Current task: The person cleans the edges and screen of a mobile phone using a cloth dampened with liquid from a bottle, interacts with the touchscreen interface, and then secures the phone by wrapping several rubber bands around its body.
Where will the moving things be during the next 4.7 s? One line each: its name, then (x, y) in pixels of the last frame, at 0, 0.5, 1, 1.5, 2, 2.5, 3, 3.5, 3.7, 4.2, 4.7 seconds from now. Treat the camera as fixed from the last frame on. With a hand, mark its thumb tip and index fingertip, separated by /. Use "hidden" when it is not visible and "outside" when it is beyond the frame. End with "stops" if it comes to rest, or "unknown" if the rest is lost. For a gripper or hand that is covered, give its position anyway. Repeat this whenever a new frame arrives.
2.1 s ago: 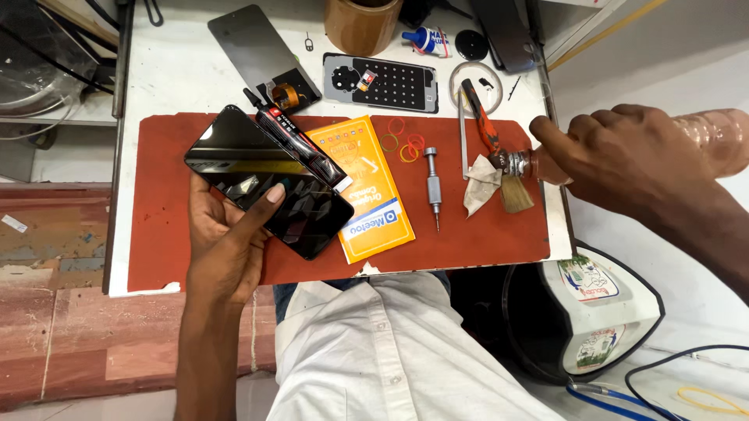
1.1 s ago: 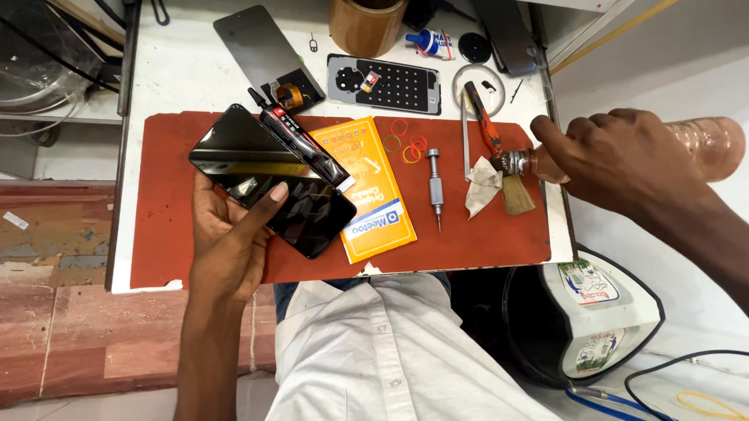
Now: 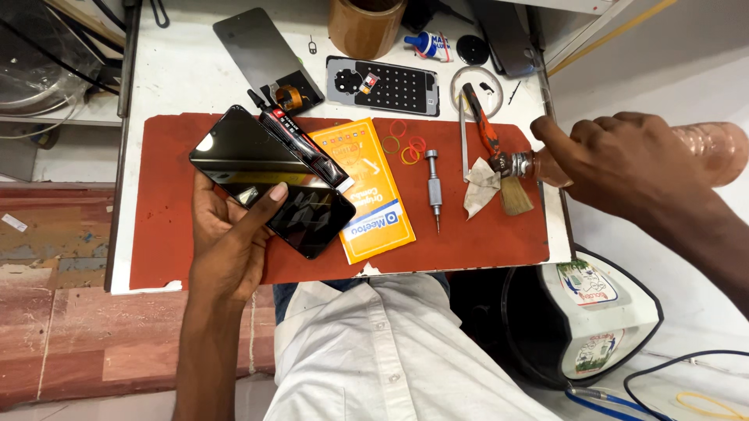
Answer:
black smartphone: (273, 182) (272, 182) (274, 182) (270, 183) (274, 183) (273, 185) (282, 192) (350, 212) (368, 224) (379, 237) (382, 243)
plastic bottle of liquid: (638, 158) (626, 166) (635, 172) (602, 158) (644, 90) (591, 89) stops
small white cloth: (481, 187) (481, 187) (481, 187) (481, 187) (481, 187) (481, 187) (491, 176) (436, 159) (443, 135) (396, 180) (420, 191)
left hand: (280, 190)/(238, 145) (280, 190)/(238, 147) (281, 190)/(238, 148) (278, 190)/(238, 149) (279, 186)/(239, 148) (278, 190)/(236, 151) (286, 188)/(241, 138) (372, 224)/(331, 155) (388, 238)/(356, 175) (399, 252)/(379, 201) (399, 260)/(383, 218)
right hand: (572, 169)/(553, 122) (562, 165)/(539, 128) (560, 175)/(549, 133) (545, 178)/(587, 93) (584, 77)/(702, 19) (609, 96)/(649, 88) (494, 176)/(501, 166) (450, 164)/(470, 139) (445, 159)/(472, 111) (400, 186)/(409, 175) (424, 202)/(429, 172)

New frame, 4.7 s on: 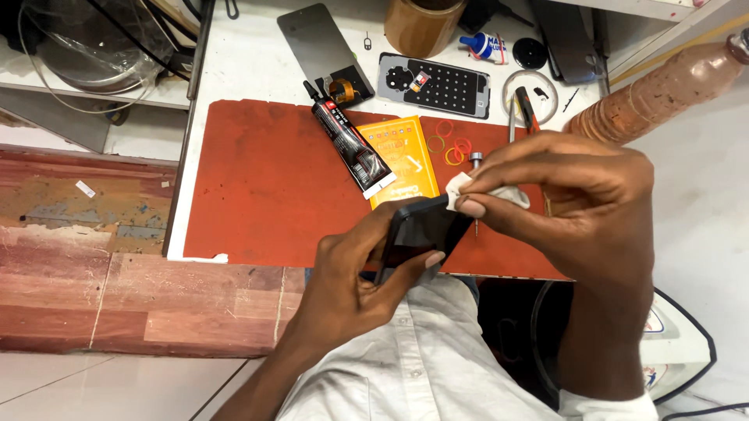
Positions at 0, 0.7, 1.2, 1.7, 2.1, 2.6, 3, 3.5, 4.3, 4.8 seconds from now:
black smartphone: (421, 237) (439, 233) (429, 247) (431, 256) (372, 207) (403, 218) (405, 222) (422, 236) (400, 219) (415, 232)
small white cloth: (463, 191) (546, 202) (482, 215) (462, 215) (434, 232) (474, 159) (413, 164) (440, 174) (483, 312) (477, 161)
left hand: (436, 256)/(424, 214) (428, 263)/(419, 211) (435, 260)/(441, 213) (426, 265)/(420, 226) (396, 228)/(358, 166) (407, 221)/(381, 151) (420, 230)/(393, 155) (435, 245)/(414, 171) (398, 220)/(381, 154) (419, 244)/(395, 156)
right hand: (468, 200)/(476, 171) (560, 209)/(560, 197) (490, 206)/(518, 185) (471, 229)/(490, 212) (446, 244)/(456, 227) (493, 150)/(507, 127) (433, 195)/(414, 168) (459, 201)/(450, 174) (509, 289)/(491, 278) (498, 157)/(531, 146)

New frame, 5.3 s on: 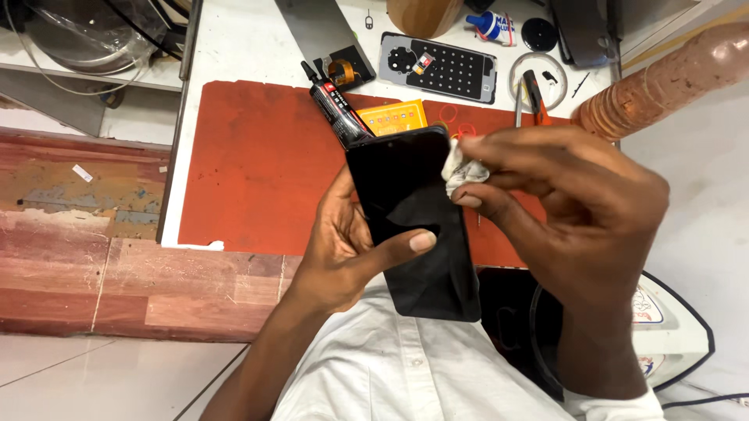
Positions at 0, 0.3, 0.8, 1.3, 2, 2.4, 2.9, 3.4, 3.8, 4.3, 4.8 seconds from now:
black smartphone: (414, 225) (408, 214) (411, 218) (412, 215) (385, 184) (380, 183) (392, 195) (417, 205) (436, 221) (414, 196) (393, 184)
small white cloth: (461, 170) (442, 169) (448, 197) (458, 222) (532, 262) (480, 254) (468, 256) (479, 257) (480, 210) (518, 277) (514, 252)
left hand: (424, 240)/(403, 151) (422, 234)/(398, 149) (419, 241)/(398, 161) (429, 239)/(399, 155) (384, 194)/(346, 119) (401, 206)/(340, 124) (414, 205)/(373, 137) (434, 217)/(412, 151) (445, 233)/(428, 170) (417, 203)/(391, 135) (388, 187)/(357, 132)
right hand: (466, 181)/(482, 139) (454, 179)/(468, 158) (458, 196)/(477, 180) (468, 224)/(487, 208) (551, 255)/(571, 240) (486, 251)/(505, 234) (472, 243)/(486, 229) (487, 250)/(503, 232) (495, 202)/(507, 186) (535, 276)/(554, 256) (535, 250)/(549, 230)

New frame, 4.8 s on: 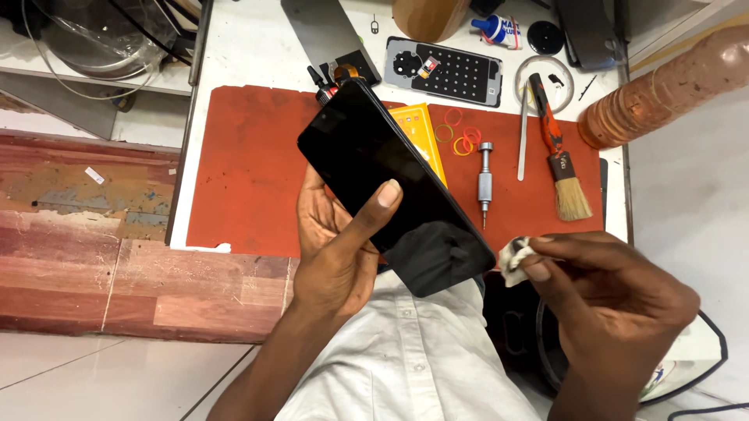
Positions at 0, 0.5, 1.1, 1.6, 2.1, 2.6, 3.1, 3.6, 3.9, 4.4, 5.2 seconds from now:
black smartphone: (393, 191) (418, 207) (356, 171) (397, 196) (447, 272) (449, 248) (455, 262) (433, 251) (443, 263) (425, 244) (406, 228)
small white cloth: (515, 258) (469, 223) (459, 228) (514, 208) (510, 215) (550, 187) (511, 183) (476, 241) (497, 195) (461, 254) (515, 273)
left hand: (389, 194)/(358, 139) (436, 222)/(398, 155) (338, 172)/(301, 123) (203, 192)/(237, 99) (458, 279)/(464, 226) (451, 232)/(448, 176) (462, 236)/(447, 180) (439, 211)/(422, 156) (447, 227)/(439, 170) (437, 213)/(416, 149) (409, 184)/(392, 149)
right hand: (536, 256)/(551, 236) (473, 221)/(493, 203) (456, 234)/(470, 209) (490, 212)/(506, 185) (495, 235)/(498, 202) (573, 180)/(578, 150) (520, 176)/(534, 151) (505, 228)/(497, 226) (512, 188)/(516, 185) (508, 244)/(482, 243) (531, 260)/(529, 247)

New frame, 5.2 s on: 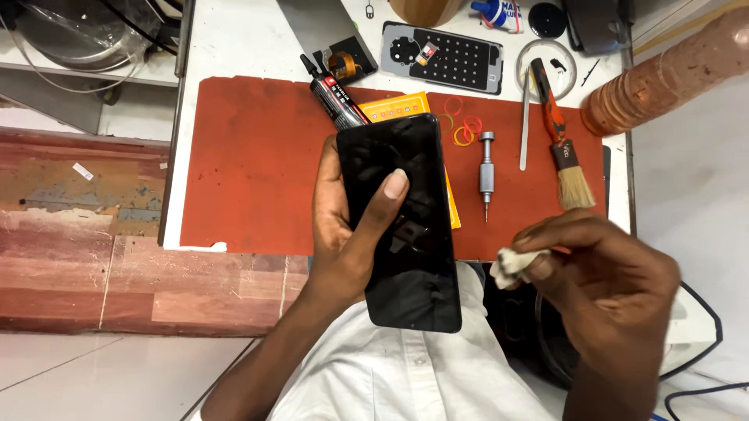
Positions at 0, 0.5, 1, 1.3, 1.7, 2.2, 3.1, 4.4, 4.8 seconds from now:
black smartphone: (400, 222) (399, 211) (421, 238) (413, 241) (373, 209) (417, 245) (396, 219) (406, 227) (436, 227)
small white cloth: (514, 267) (458, 251) (479, 201) (469, 233) (431, 263) (514, 198) (447, 201) (449, 219) (466, 204)
left hand: (402, 176)/(384, 140) (405, 184)/(368, 152) (429, 216)/(393, 171) (418, 235)/(381, 171) (376, 184)/(333, 130) (420, 196)/(396, 121) (401, 184)/(371, 152) (414, 188)/(385, 148) (451, 244)/(427, 206)
right hand: (530, 253)/(528, 239) (467, 263)/(483, 249) (480, 207)/(492, 204) (480, 226)/(493, 218) (440, 270)/(445, 255) (535, 184)/(533, 176) (465, 200)/(481, 176) (458, 212)/(469, 204) (471, 189)/(487, 173)

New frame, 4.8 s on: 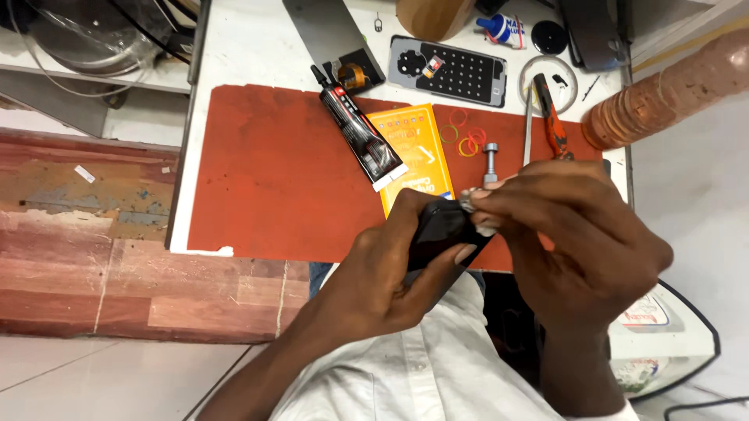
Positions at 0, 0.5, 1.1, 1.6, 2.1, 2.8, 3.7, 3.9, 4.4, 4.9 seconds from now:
black smartphone: (445, 234) (456, 263) (437, 269) (445, 276) (439, 258) (412, 231) (395, 212) (394, 215) (412, 231) (402, 218)
small white cloth: (476, 212) (480, 219) (555, 222) (559, 193) (484, 201) (457, 313) (457, 276) (455, 271) (469, 269) (464, 270)
left hand: (460, 251)/(436, 213) (474, 266)/(446, 218) (444, 255)/(407, 205) (446, 241)/(422, 160) (445, 226)/(419, 171) (419, 186)/(392, 157) (396, 176)/(359, 155) (402, 184)/(358, 164) (419, 204)/(382, 176) (392, 174)/(371, 136)
right hand: (481, 198)/(497, 183) (491, 224)/(506, 201) (575, 214)/(596, 193) (573, 192)/(610, 175) (520, 205)/(509, 200) (485, 307)/(471, 302) (464, 285)/(475, 264) (461, 278)/(473, 259) (475, 273)/(490, 255) (470, 276)/(476, 257)

